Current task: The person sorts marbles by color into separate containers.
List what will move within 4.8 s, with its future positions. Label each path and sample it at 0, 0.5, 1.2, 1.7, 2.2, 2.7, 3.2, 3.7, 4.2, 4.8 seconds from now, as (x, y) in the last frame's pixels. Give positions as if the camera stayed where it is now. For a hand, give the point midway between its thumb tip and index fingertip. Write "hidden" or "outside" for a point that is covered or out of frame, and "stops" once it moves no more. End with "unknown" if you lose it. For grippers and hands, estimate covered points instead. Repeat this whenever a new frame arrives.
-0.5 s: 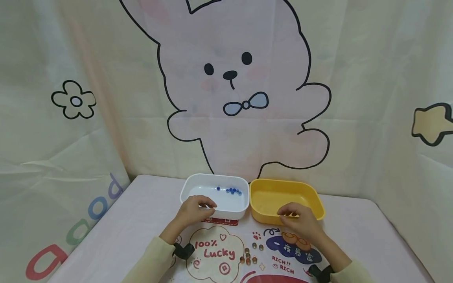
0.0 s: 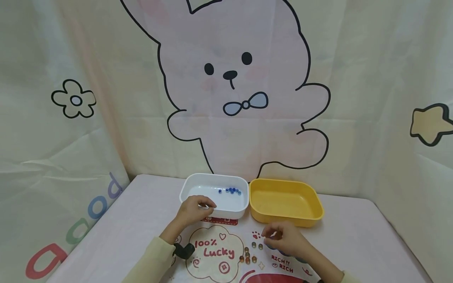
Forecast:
amber glass marble: (260, 246) (260, 246) (259, 245) (259, 244) (260, 235) (266, 216) (271, 204) (275, 196) stops
right hand: (267, 240) (262, 248) (262, 251) (262, 250) (264, 240) (269, 220) (276, 207) (278, 199) (278, 196) (278, 200)

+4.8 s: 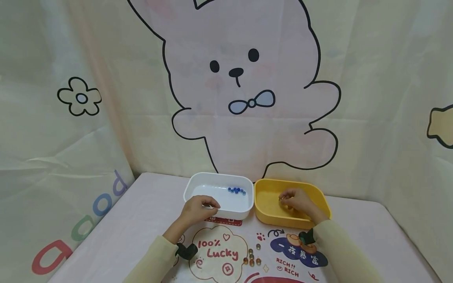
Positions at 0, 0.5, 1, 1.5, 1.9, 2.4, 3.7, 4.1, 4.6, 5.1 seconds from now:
amber glass marble: (281, 200) (281, 204) (308, 201) stops
right hand: (284, 202) (284, 204) (284, 202) (285, 202) (285, 203) (278, 209) (261, 248) stops

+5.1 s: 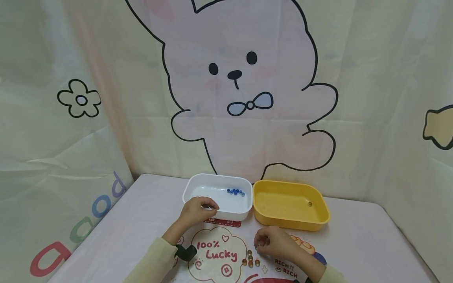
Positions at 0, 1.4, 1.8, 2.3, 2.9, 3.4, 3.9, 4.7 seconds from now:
amber glass marble: (257, 247) (263, 224) (266, 211) (273, 200) (278, 197) (278, 199) (278, 203) (279, 205)
right hand: (259, 251) (266, 227) (270, 214) (278, 202) (282, 198) (281, 202) (282, 207) (283, 208)

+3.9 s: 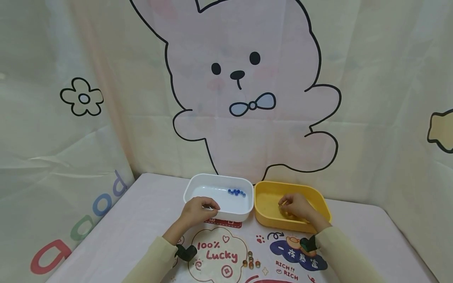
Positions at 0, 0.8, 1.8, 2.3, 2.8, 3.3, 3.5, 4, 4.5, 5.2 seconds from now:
amber glass marble: (280, 204) (281, 206) (297, 202) stops
right hand: (284, 208) (284, 209) (285, 209) (283, 210) (271, 226) (263, 249) (262, 254) (260, 263) stops

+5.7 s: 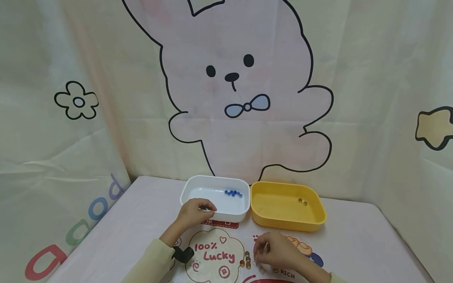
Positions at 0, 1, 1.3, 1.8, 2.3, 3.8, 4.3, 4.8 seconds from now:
amber glass marble: (255, 258) (266, 231) (270, 222) (276, 212) (279, 203) (276, 203) (275, 202) (290, 199)
right hand: (259, 259) (269, 234) (275, 226) (281, 215) (284, 206) stops

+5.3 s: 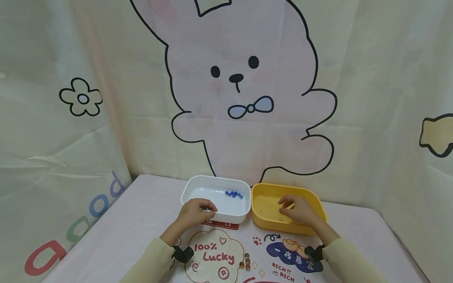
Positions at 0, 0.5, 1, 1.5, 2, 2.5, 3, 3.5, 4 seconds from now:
amber glass marble: (246, 255) (246, 255) (246, 255) (246, 255) (246, 255) (246, 255) (246, 254) (246, 254) (249, 246)
right hand: (283, 209) (279, 214) (265, 223) (254, 239) (250, 254) (250, 256) (249, 258) (250, 257) (252, 249)

